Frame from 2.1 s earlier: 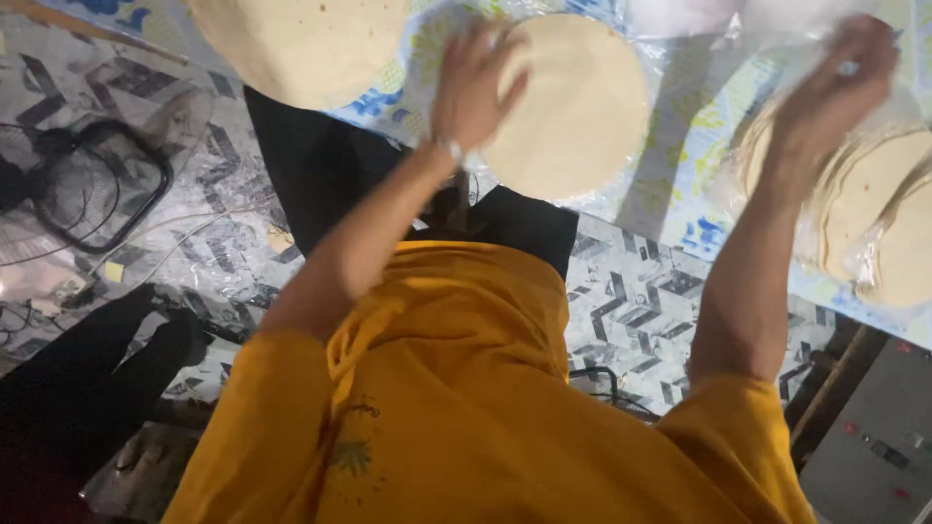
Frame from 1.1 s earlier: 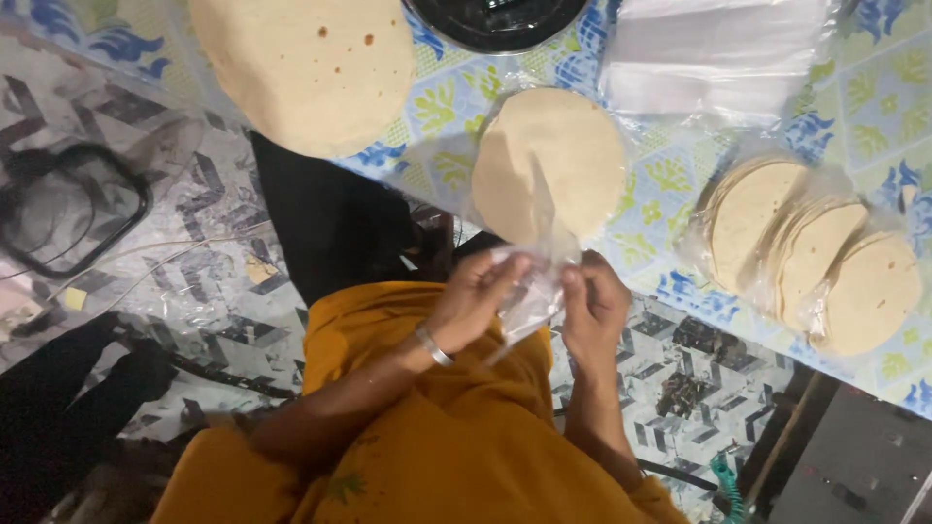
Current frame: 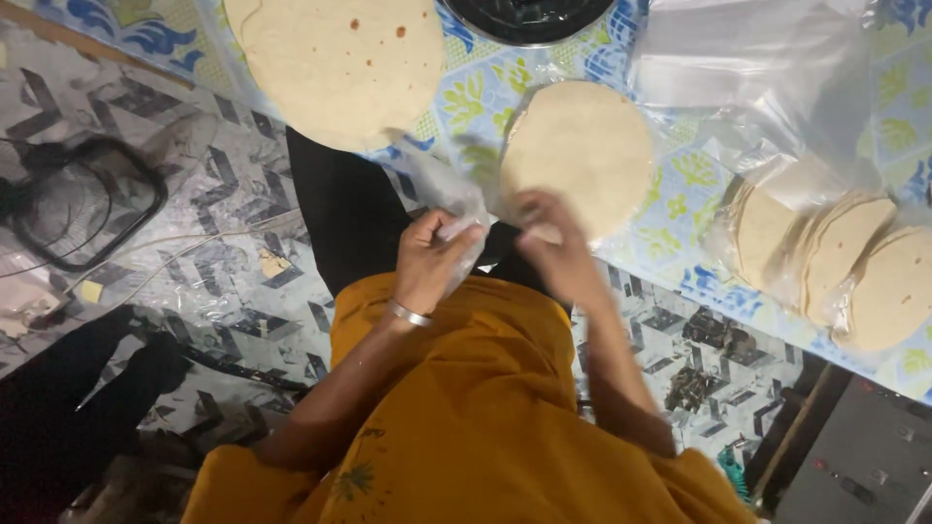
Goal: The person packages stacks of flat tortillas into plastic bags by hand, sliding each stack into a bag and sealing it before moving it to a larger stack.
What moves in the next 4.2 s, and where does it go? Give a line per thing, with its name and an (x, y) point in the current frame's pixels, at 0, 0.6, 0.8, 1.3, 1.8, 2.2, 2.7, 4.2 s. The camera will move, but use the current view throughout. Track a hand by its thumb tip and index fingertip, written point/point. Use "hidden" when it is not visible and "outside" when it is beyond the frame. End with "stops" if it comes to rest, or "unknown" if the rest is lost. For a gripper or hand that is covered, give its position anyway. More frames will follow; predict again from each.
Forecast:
clear plastic sheet: (444, 196) (379, 219) (353, 226) (419, 249) (496, 228) (499, 233) (489, 248) (468, 274)
clear plastic sheet: hidden (581, 161) (554, 224) (496, 314) (558, 300) (556, 302) (556, 302) hidden
left hand: (476, 231)/(468, 231) (299, 232)/(299, 214) (294, 264)/(312, 255) (435, 302)/(424, 277) (426, 249)/(435, 235) (415, 234)/(422, 219) (413, 243)/(420, 228) (461, 275)/(464, 263)
right hand: (529, 226)/(529, 196) (675, 93)/(684, 78) (549, 155)/(536, 114) (477, 274)/(473, 264) (592, 215)/(599, 226) (594, 212)/(597, 219) (590, 210)/(594, 220) (478, 274)/(486, 263)

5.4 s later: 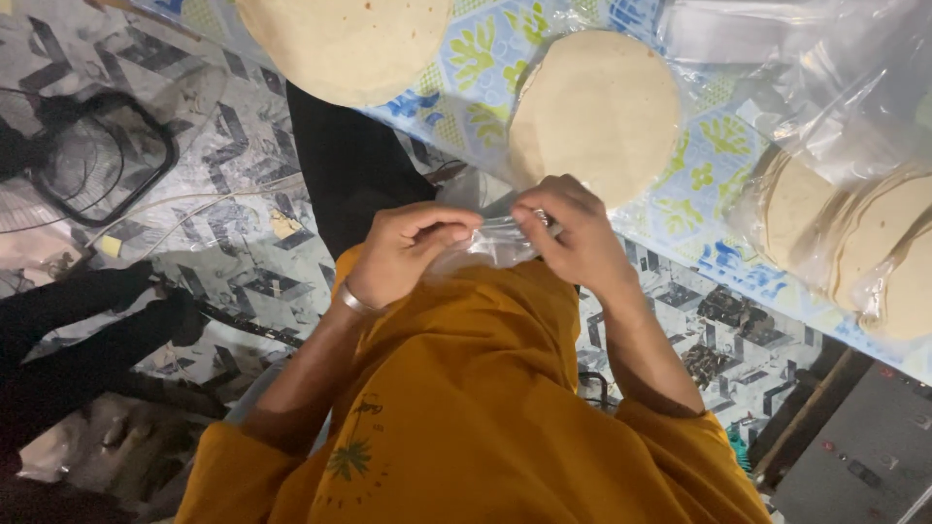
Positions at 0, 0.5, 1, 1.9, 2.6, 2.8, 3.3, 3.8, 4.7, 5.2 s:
clear plastic sheet: (488, 240) (490, 223) (442, 202) (496, 240) (491, 236) (487, 241) (485, 240) (498, 206) (365, 151) (579, 275)
clear plastic sheet: hidden hidden hidden hidden hidden hidden hidden hidden (767, 294) (720, 270)
left hand: (467, 233)/(472, 223) (467, 258)/(480, 222) (480, 246)/(487, 229) (486, 234)/(490, 215) (468, 235)/(480, 214) (470, 246)/(474, 234) (468, 234)/(475, 220) (493, 236)/(483, 225) (243, 124)/(250, 122) (591, 294)/(601, 229)
right hand: (513, 219)/(517, 214) (528, 201)/(531, 197) (504, 236)/(507, 223) (514, 231)/(517, 225) (512, 228)/(515, 223) (511, 229)/(513, 225) (513, 229)/(519, 223) (478, 253)/(504, 241) (891, 337)/(874, 324) (608, 278)/(616, 271)

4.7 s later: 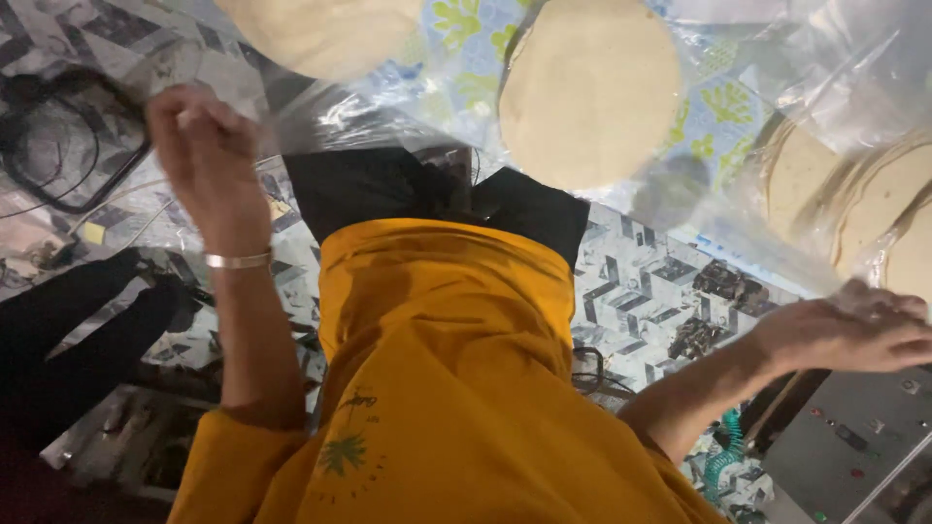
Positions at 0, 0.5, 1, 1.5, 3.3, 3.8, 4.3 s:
clear plastic sheet: (342, 124) (571, 250) (592, 145) (582, 115) (586, 79) hidden hidden
clear plastic sheet: (772, 262) (723, 238) (684, 218) (648, 201) (635, 192) (604, 234) (630, 191)
tortilla with large brown spot: (320, 17) (320, 17) (320, 17) (320, 17) hidden (582, 112) (591, 89)
left hand: (207, 98)/(214, 97) (583, 269)/(592, 200) (544, 98)/(548, 85) (556, 41)/(543, 44) unknown
right hand: (903, 304)/(886, 291) (603, 252)/(612, 244) (714, 128)/(711, 138) (696, 76)/(687, 88) (623, 117)/(678, 56) (640, 137)/(661, 89) (654, 118)/(648, 126)

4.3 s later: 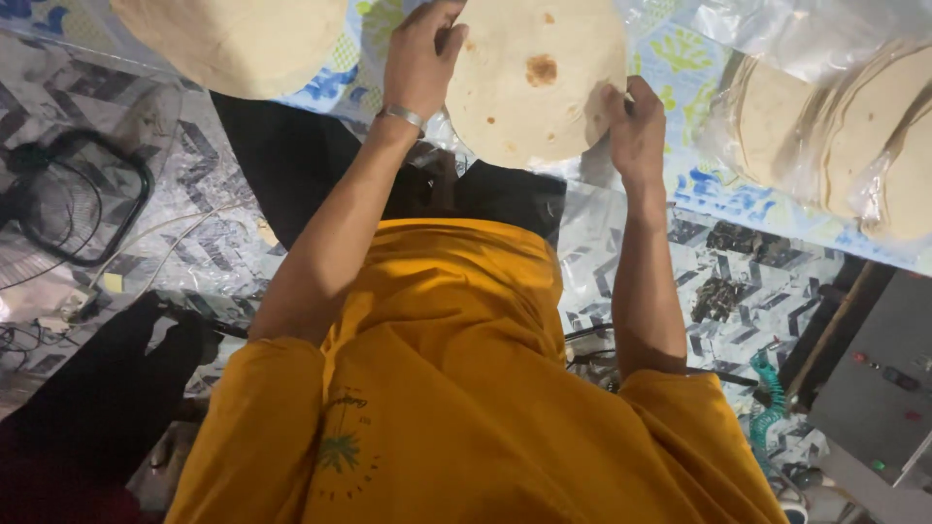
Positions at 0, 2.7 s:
clear plastic sheet: (600, 167) (545, 93)
right hand: (609, 90)/(607, 98) (614, 63)/(627, 71)

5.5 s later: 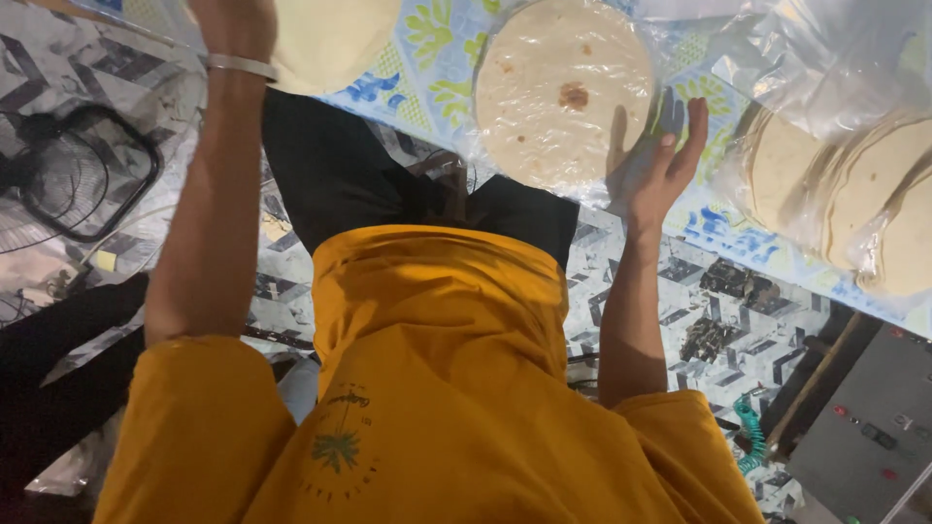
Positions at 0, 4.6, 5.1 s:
pale round tortilla: (313, 32) (534, 96) (534, 96)
left hand: outside (461, 30)/(445, 4) (473, 243)/(483, 194)

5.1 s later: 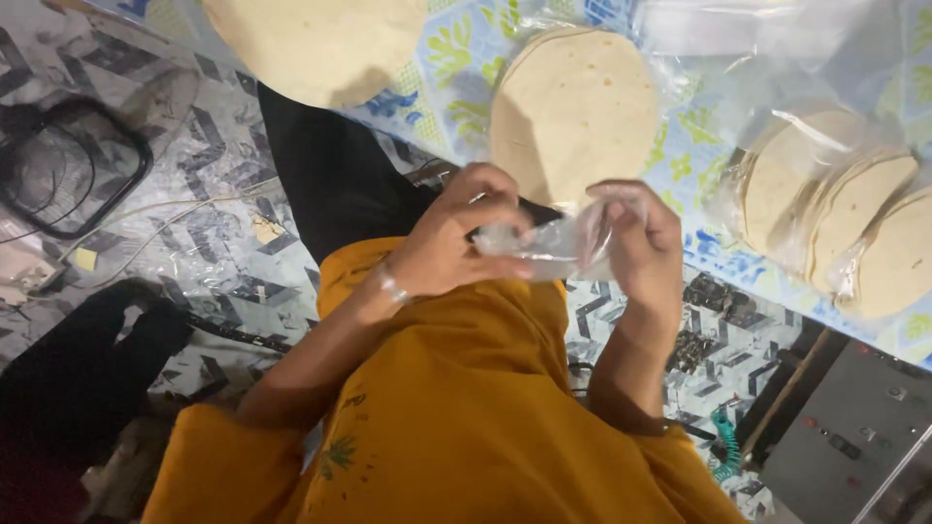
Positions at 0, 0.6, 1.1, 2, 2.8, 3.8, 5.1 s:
clear plastic sheet: (553, 245) (541, 261) (557, 230) (493, 209) (494, 212) (521, 185) (576, 148)
clear plastic sheet: hidden hidden hidden hidden (733, 330) (554, 292) (615, 239)
left hand: (528, 263)/(537, 216) (489, 247)/(474, 236) (472, 209)/(478, 198) (498, 225)/(486, 220) (411, 114)/(413, 102) (563, 178)/(571, 165) (558, 114)/(560, 68)
right hand: (618, 201)/(597, 194) (636, 223)/(617, 218) (677, 207)/(657, 198) (494, 240)/(505, 233) (881, 371)/(841, 354) (529, 213)/(532, 185) (655, 136)/(637, 135)

